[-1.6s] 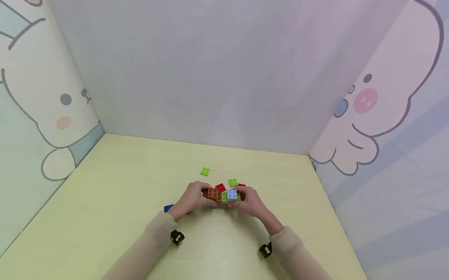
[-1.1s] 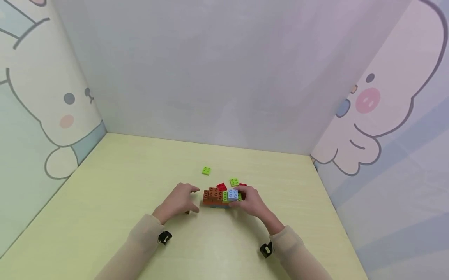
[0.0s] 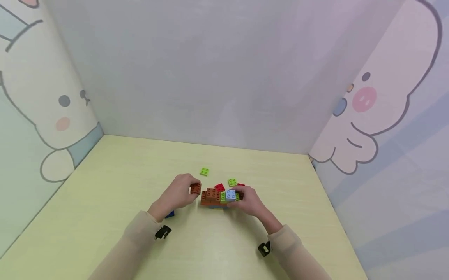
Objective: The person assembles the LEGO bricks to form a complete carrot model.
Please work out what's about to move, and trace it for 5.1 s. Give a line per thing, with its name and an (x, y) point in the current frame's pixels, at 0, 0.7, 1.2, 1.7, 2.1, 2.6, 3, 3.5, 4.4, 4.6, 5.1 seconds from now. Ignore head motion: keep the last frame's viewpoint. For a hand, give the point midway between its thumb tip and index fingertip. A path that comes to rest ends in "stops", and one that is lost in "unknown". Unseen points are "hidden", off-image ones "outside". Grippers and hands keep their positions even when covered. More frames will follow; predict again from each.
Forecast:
brown LEGO brick: (196, 188) (219, 188) (221, 193) stops
dark blue LEGO brick: (170, 214) (170, 214) (170, 214) (170, 214) (170, 214) (170, 214) (170, 214) (170, 214) (170, 214) (172, 208) (176, 198)
left hand: (198, 193) (222, 193) (225, 197) (224, 199) (223, 199) (224, 199) (224, 199) (210, 198) (172, 213) (172, 214) (179, 204)

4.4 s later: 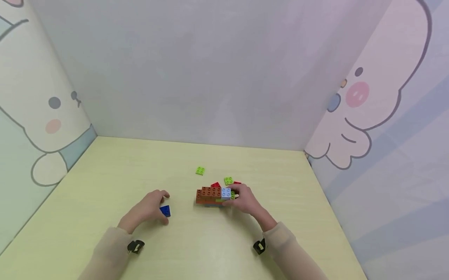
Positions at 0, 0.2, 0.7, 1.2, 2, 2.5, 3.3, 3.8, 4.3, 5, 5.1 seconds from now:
dark blue LEGO brick: (166, 210) (166, 209) (170, 199) (193, 186) (211, 189) stops
left hand: (167, 213) (168, 215) (174, 204) (198, 191) (216, 194) (217, 195) (217, 195) (212, 198) stops
right hand: (223, 198) (222, 198) (223, 199) (223, 199) (222, 199) (222, 200) (223, 199) (222, 199) (224, 200) (243, 203) (247, 207)

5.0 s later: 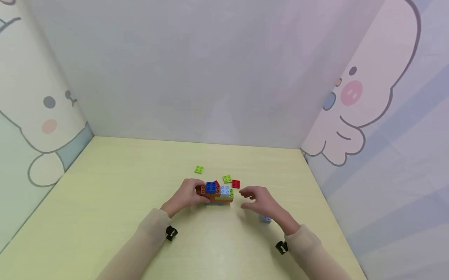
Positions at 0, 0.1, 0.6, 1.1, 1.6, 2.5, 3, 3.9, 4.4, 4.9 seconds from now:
light blue LEGO brick: (265, 219) (265, 219) (266, 216) (260, 205) (237, 185) (222, 186) (222, 187) (222, 188) stops
right hand: (241, 201) (245, 204) (262, 218) (257, 208) (234, 189) (216, 191) (215, 192) (221, 198) (227, 204) (228, 186)

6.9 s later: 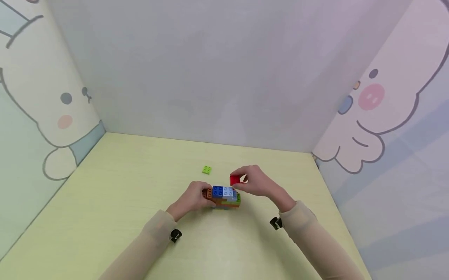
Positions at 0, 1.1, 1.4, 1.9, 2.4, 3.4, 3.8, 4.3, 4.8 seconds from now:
red LEGO brick: (235, 180) (234, 189) stops
right hand: (231, 184) (230, 195) (229, 195) (229, 195) (229, 195) (229, 195) (230, 195) (230, 195) (232, 198)

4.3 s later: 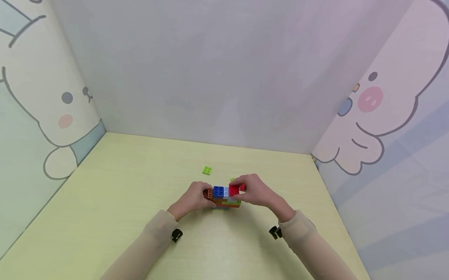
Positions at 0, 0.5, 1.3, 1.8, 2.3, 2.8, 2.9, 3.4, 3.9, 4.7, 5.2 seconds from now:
red LEGO brick: hidden hidden hidden hidden (233, 189) (233, 189) (233, 189) (232, 188) (217, 184) (210, 183) (213, 188)
left hand: (215, 202) (216, 203) (215, 206) (218, 185) (228, 189) (230, 191) (231, 191) (232, 193) (218, 188) (211, 188) (215, 193)

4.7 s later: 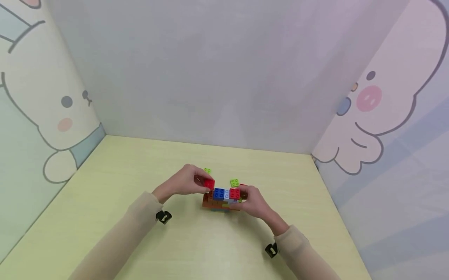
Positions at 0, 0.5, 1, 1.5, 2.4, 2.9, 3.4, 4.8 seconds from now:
left hand: (210, 189) (214, 195) (215, 195) (215, 195) (216, 197) (217, 203) stops
right hand: (230, 202) (229, 202) (229, 202) (228, 201) (228, 202) (228, 202) (239, 200) (243, 183)

